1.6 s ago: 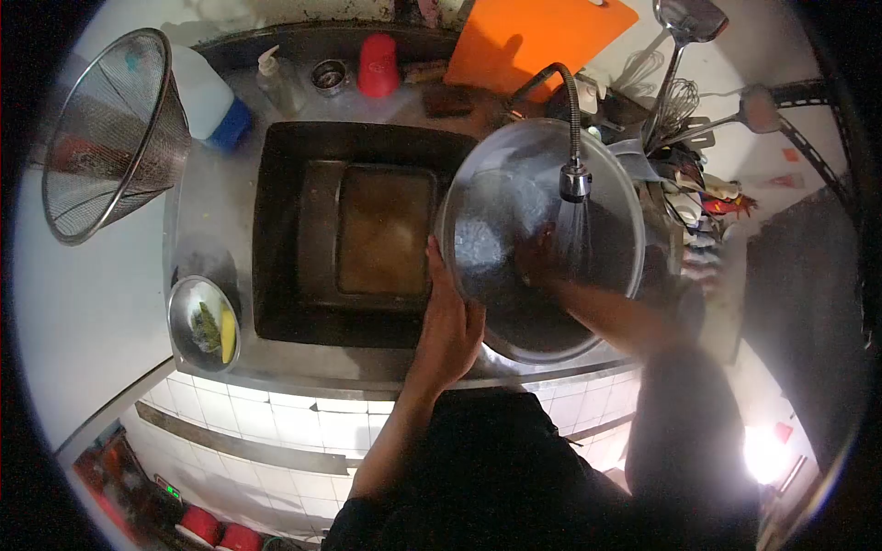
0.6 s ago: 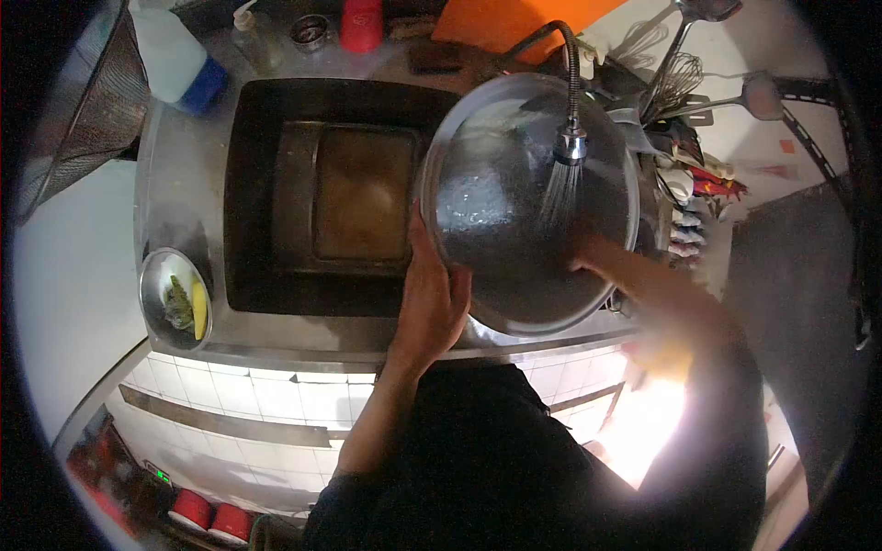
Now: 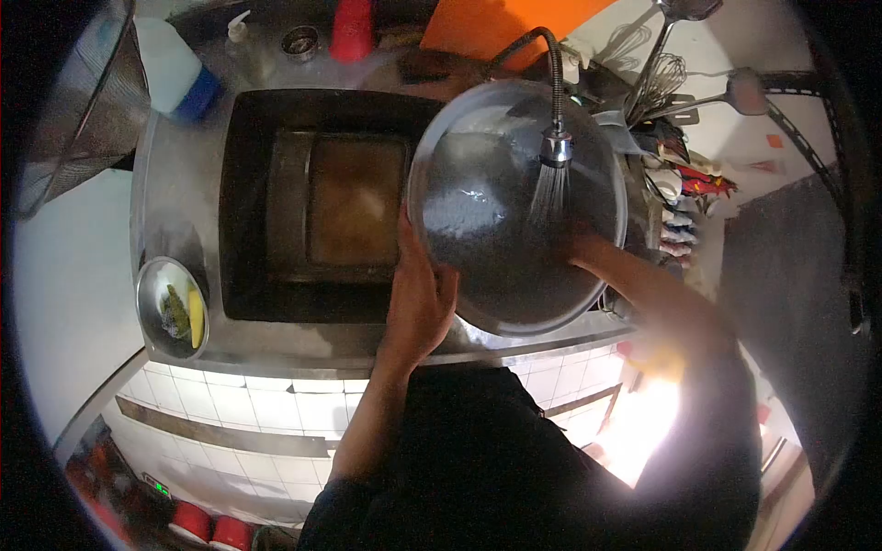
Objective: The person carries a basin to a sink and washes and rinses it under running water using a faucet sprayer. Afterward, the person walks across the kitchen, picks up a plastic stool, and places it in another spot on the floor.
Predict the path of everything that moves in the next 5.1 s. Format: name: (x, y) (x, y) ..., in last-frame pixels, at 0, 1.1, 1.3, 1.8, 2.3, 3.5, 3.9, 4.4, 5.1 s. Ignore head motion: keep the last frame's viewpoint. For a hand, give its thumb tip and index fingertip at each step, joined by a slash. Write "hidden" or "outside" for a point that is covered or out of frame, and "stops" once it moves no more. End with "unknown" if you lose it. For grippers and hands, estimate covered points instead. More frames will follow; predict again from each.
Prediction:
large translucent plastic basin: (518, 207) (530, 218) (529, 224) (514, 229) (514, 226) (538, 222) (545, 223) (553, 223) (546, 226)
left hand: (445, 264)/(399, 207) (460, 264)/(419, 206) (462, 260)/(427, 205) (446, 259)/(416, 207) (445, 263)/(403, 205) (453, 267)/(425, 205) (473, 259)/(432, 206) (463, 261)/(436, 202) (463, 268)/(437, 206)
right hand: (553, 250)/(554, 241) (557, 273)/(555, 267) (577, 240)/(573, 231) (565, 231)/(564, 227) (546, 226)/(541, 217) (548, 244)/(542, 238) (542, 238)/(540, 231) (522, 232)/(522, 220) (513, 232)/(513, 225)

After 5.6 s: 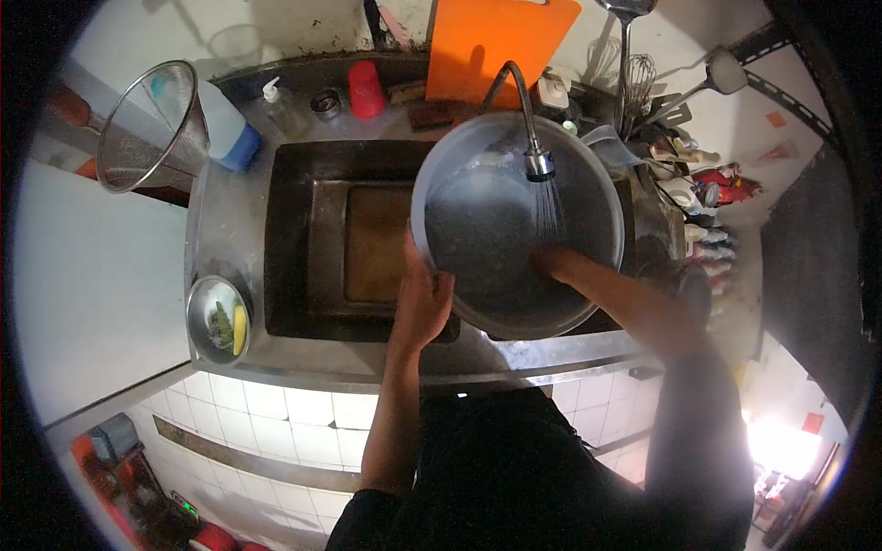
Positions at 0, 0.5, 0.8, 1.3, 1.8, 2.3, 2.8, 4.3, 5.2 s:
large translucent plastic basin: (517, 225) (517, 224) (516, 223) (512, 224) (509, 222) (514, 221) (513, 222) (601, 248) (551, 260)
left hand: (447, 263)/(414, 217) (449, 260)/(417, 213) (445, 267)/(417, 214) (442, 265)/(410, 213) (440, 266)/(403, 213) (443, 269)/(414, 213) (446, 269)/(411, 220) (546, 229)/(535, 213) (530, 282)/(512, 247)
right hand: (531, 257)/(531, 256) (538, 255)/(539, 254) (534, 253)/(534, 252) (535, 257)/(534, 252) (537, 255)/(535, 247) (472, 194)/(485, 173) (478, 237)/(473, 221) (659, 271)/(660, 274) (589, 286)/(593, 280)

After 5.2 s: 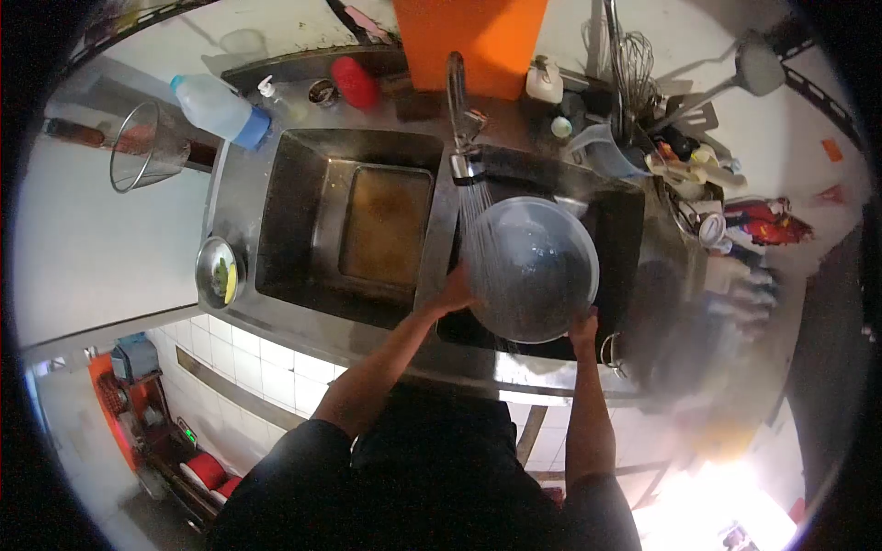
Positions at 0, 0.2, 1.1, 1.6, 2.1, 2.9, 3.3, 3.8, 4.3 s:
large translucent plastic basin: (531, 270) (528, 266) (521, 240) stops
left hand: (487, 291)/(478, 250) (459, 239)/(437, 185) (508, 147)/(502, 133) (505, 154)/(497, 123) (492, 170)/(487, 130) (524, 155)/(508, 127) (505, 163)/(505, 138) (484, 156)/(485, 124) (496, 163)/(498, 137)
right hand: (575, 306)/(583, 301) (565, 307)/(572, 298) (552, 286)/(559, 280) (562, 297)/(567, 292) (575, 314)/(581, 306) (572, 337)/(573, 329) (573, 347)/(574, 339) (573, 358)/(575, 352) (578, 372)/(580, 364)

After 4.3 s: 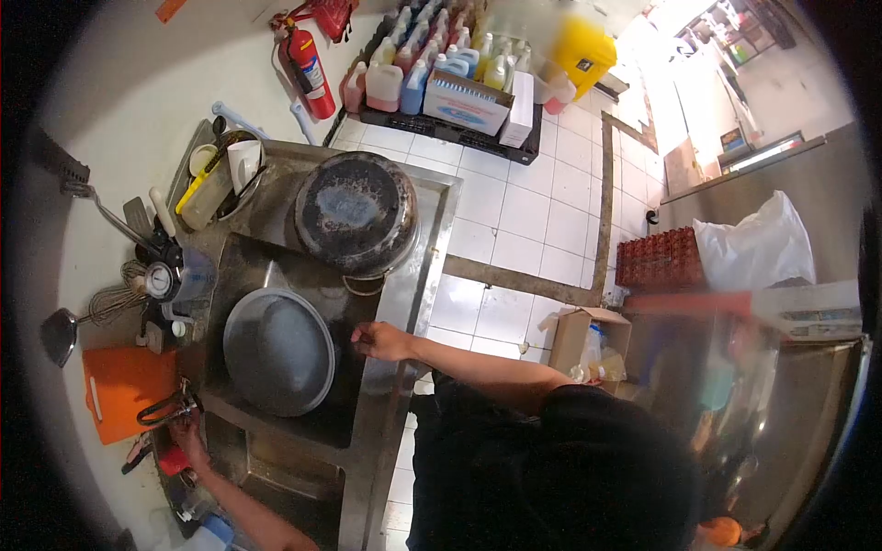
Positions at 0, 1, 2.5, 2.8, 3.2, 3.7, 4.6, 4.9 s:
left hand: (193, 407)/(180, 398) (190, 387)/(175, 390) (199, 434)/(181, 434) (252, 491)/(233, 487) outside outside outside outside
right hand: (359, 344)/(357, 337) (335, 360)/(332, 356) (374, 337)/(366, 331) (350, 341)/(342, 337) (310, 428)/(311, 419) outside outside outside

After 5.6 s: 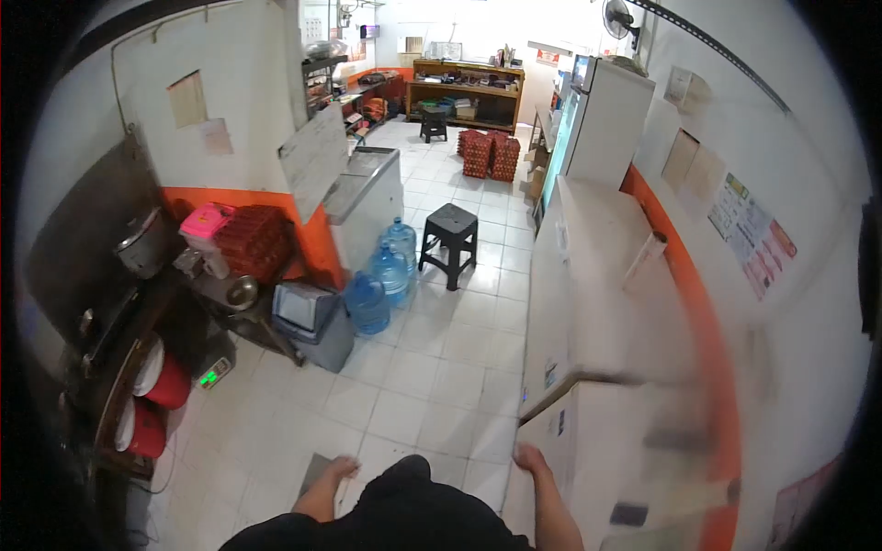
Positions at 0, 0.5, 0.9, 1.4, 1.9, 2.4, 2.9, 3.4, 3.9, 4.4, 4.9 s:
black plastic stool with woven-pattern seat: (449, 238) (449, 238) (449, 238) (449, 238) (449, 238) (425, 219) (428, 220) (424, 226) (425, 233) (434, 240) (453, 250)
left hand: (360, 462)/(359, 459) (419, 330)/(414, 335) (482, 190)/(480, 191) (448, 243)/(450, 249) (421, 181)/(417, 185) (423, 160)/(420, 163) (436, 152)/(434, 157) (434, 153)/(433, 157) (432, 159)/(434, 161) (411, 168)/(408, 174) (431, 183)/(424, 186)
right hand: (509, 454)/(515, 448) (541, 284)/(541, 284) (554, 220)/(554, 222) (503, 151)/(501, 152) (470, 141)/(468, 142) (477, 142)/(476, 143) (470, 129)/(469, 130) (474, 129)/(472, 129) (438, 114)/(436, 115) (429, 125)/(426, 128) (421, 180)/(418, 185)

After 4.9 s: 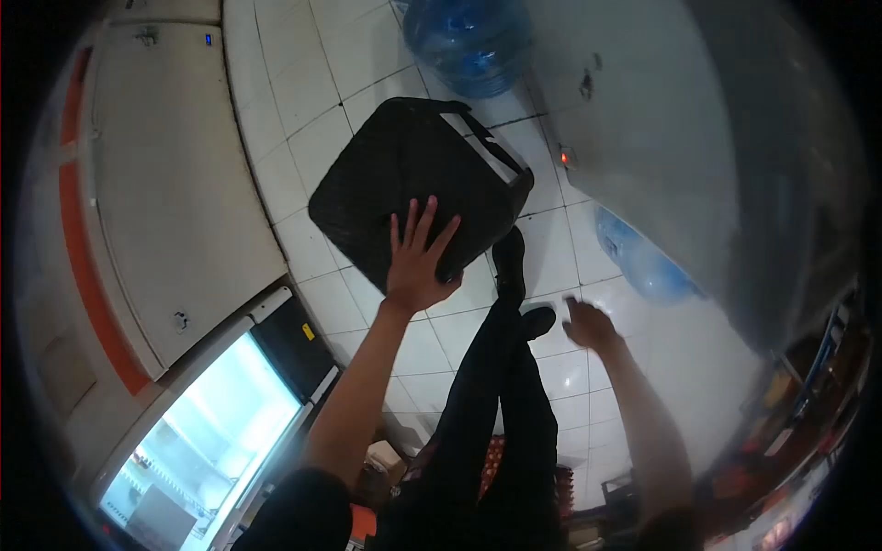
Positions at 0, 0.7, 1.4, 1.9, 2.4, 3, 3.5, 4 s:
black plastic stool with woven-pattern seat: (416, 197) (406, 185) (406, 186) (412, 193) (495, 293) (610, 446) (727, 413) (780, 291)
left hand: (464, 267)/(464, 213) (454, 265)/(451, 222) (453, 264)/(447, 219) (457, 268)/(447, 216) (378, 288)/(391, 283) (585, 428)/(571, 407) (474, 429)/(476, 410) (486, 398)/(479, 388)
right hand: (567, 318)/(571, 293) (558, 174)/(563, 154) (545, 180)/(553, 180) (478, 149)/(470, 161) (564, 294)/(547, 285) (639, 471)/(622, 462) (727, 441)/(717, 429) (783, 347)/(774, 329)

